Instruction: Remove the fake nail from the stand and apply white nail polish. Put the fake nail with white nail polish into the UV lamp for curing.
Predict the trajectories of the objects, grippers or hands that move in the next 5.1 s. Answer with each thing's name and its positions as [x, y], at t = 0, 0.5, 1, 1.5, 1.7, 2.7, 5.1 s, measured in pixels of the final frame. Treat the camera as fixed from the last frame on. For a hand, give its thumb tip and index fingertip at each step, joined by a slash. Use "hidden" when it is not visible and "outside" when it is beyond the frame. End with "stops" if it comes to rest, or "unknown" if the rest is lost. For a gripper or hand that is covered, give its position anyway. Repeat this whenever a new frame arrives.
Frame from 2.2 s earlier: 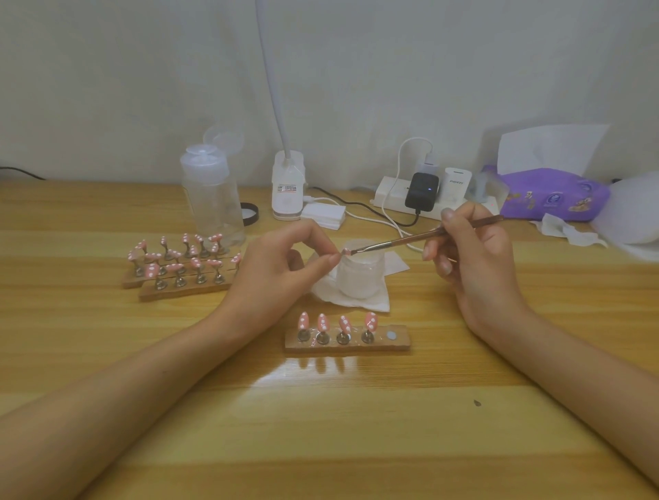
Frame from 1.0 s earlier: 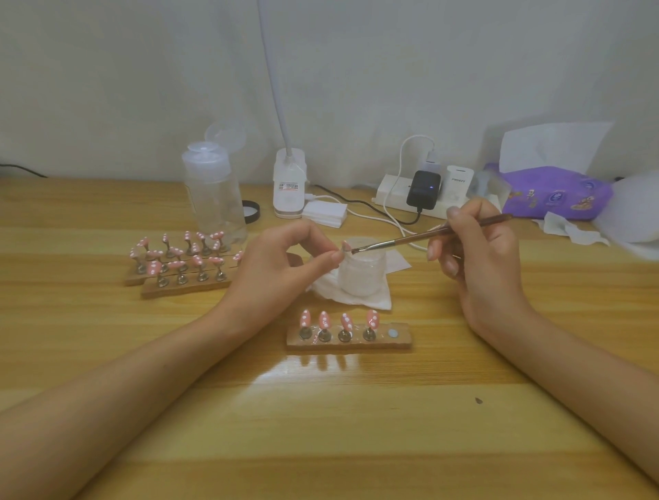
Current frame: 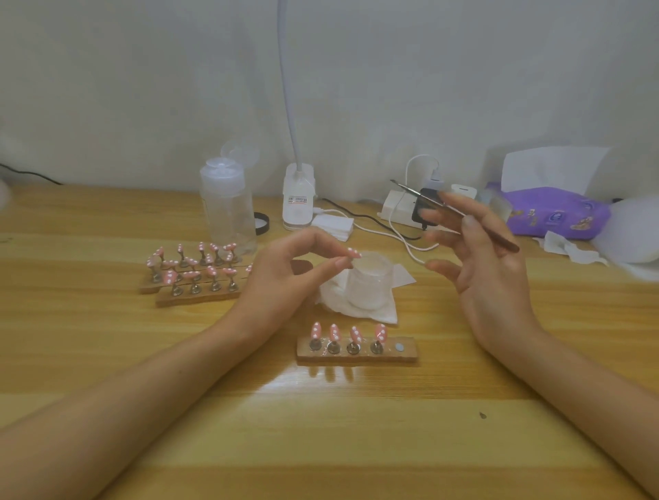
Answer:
brown nail brush: [455, 215] [386, 223] [400, 237] [428, 301] [449, 292] [431, 312] [431, 312]
pink dotted fake nail on metal peg: [352, 255] [354, 258] [380, 273] [405, 336] [404, 336] [404, 336] hidden
left hand: [348, 260]/[342, 261] [350, 264]/[330, 259] [351, 256]/[337, 264] [312, 225]/[306, 270] [310, 224]/[306, 269] [313, 226]/[307, 274] [537, 330]/[491, 348]
right hand: [462, 215]/[442, 198] [352, 269]/[353, 260] [377, 283]/[380, 279] [402, 349]/[410, 343] [437, 306]/[412, 296] [400, 370]/[395, 335] outside

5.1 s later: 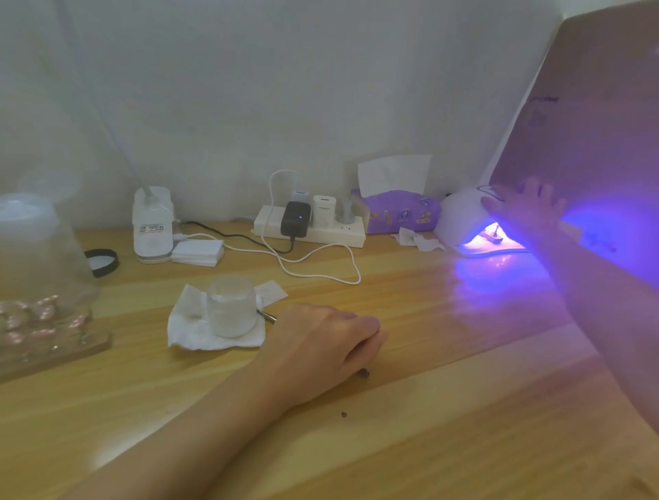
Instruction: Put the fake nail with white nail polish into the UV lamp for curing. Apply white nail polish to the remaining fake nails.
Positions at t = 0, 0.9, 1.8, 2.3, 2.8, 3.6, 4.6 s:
brown nail brush: [270, 318] [270, 318] [366, 252] [335, 241] [288, 257] [287, 258] [281, 259]
wooden nail stand: hidden [12, 369] outside [148, 421] [246, 386] stops
pink dotted fake nail on metal peg: outside outside outside outside outside [189, 355] [206, 283]
left hand: [377, 323]/[348, 347] outside outside [91, 451]/[59, 397] [195, 391]/[181, 329] [179, 355]/[178, 365] [195, 297]/[186, 297]

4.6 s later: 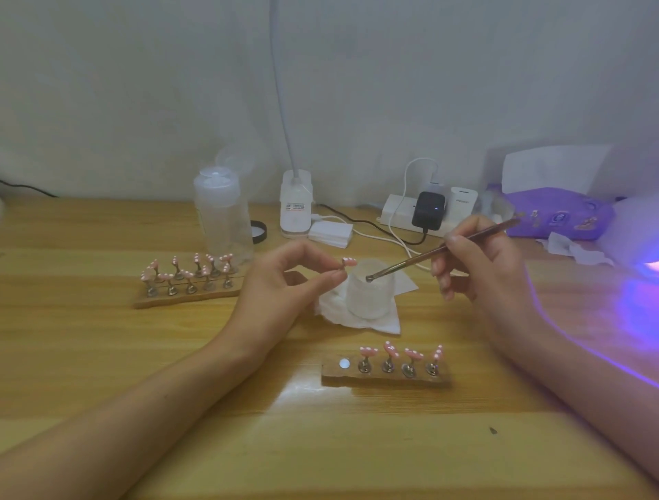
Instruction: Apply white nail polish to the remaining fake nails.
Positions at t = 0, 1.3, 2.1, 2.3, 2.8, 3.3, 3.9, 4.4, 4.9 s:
brown nail brush: [443, 248] [433, 248] [432, 251] [427, 257] [436, 251] [424, 255] [436, 252] [425, 255] [431, 255]
pink dotted fake nail on metal peg: [347, 263] [353, 277] [356, 282] [357, 284] [358, 285] [356, 281] [356, 277] stops
left hand: [342, 275]/[336, 273] [348, 283]/[346, 282] [359, 285]/[347, 288] [359, 287]/[347, 289] [360, 287]/[348, 289] [351, 287]/[343, 289] [355, 283]/[349, 282] stops

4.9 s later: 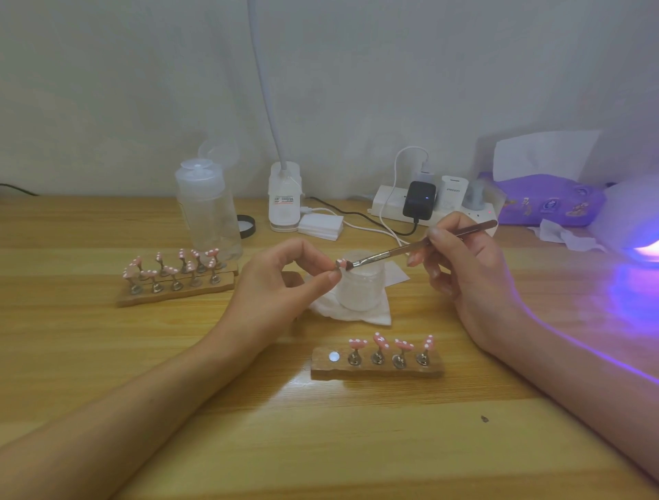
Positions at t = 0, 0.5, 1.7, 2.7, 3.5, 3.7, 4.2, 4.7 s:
brown nail brush: [421, 244] [425, 243] [465, 241] [471, 238] stops
wooden nail stand: [377, 365] [377, 365] [377, 365] [377, 365] [372, 364] [361, 354] [364, 345] [364, 351]
pink dotted fake nail on metal peg: [342, 264] [343, 264] [341, 266] [332, 354] [323, 346] [318, 336] stops
pink dotted fake nail on metal peg: [356, 349] [356, 349] [356, 349] [356, 349] [356, 349] [356, 349] [356, 349] [344, 331]
left hand: [341, 272]/[333, 273] [342, 272]/[334, 274] [339, 275]/[334, 276] [337, 366]/[344, 354] [337, 374]/[331, 345] [324, 360]/[306, 338] [349, 357]/[344, 333] [350, 343]/[345, 339]
right hand: [427, 225]/[440, 240] [430, 223]/[444, 239] [462, 236]/[465, 229] [471, 227]/[475, 223] [478, 220]/[482, 216] [470, 223]/[474, 219] [472, 222]/[474, 217] [475, 221]/[474, 216]

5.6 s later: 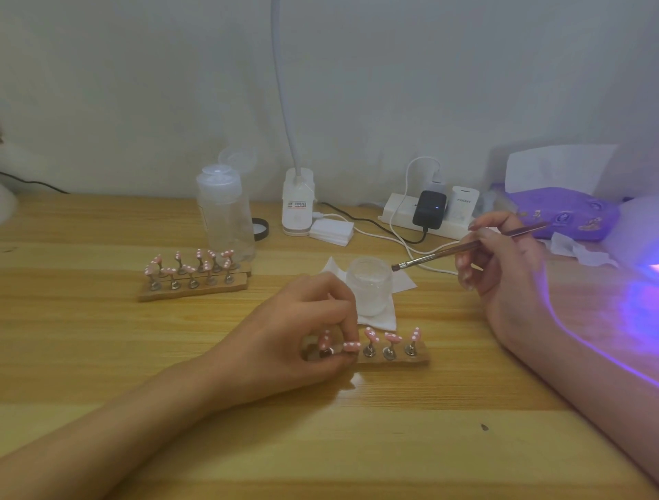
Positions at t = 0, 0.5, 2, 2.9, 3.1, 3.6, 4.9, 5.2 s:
brown nail brush: [472, 245] [444, 245] [419, 238] [434, 247] [427, 244] stops
pink dotted fake nail on metal peg: [350, 346] [335, 256] [342, 257] [348, 267] stops
left hand: [357, 352]/[354, 349] [349, 265]/[349, 263] [334, 261]/[337, 262] [342, 272]/[340, 276] stops
right hand: [475, 232]/[475, 228] [447, 223]/[456, 238] [405, 226]/[412, 241] [445, 229]/[452, 241] [439, 222]/[446, 240] [437, 221]/[441, 240] [435, 224]/[438, 243] [432, 223]/[439, 242]

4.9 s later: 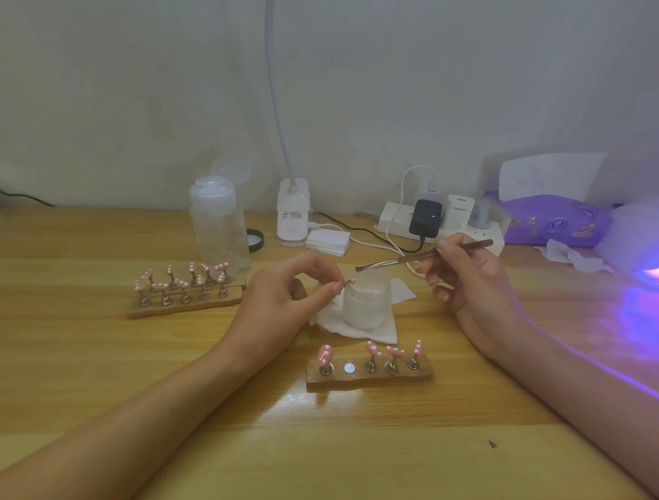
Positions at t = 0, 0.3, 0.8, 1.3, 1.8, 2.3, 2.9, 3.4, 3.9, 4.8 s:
right hand: [434, 233]/[438, 252] [431, 233]/[439, 252] [433, 234]/[445, 252] [433, 235]/[446, 253] [430, 237]/[442, 252] [436, 234]/[446, 253] [436, 233]/[449, 251] [421, 220]/[429, 240] [426, 225]/[437, 243] [438, 239]/[441, 254]

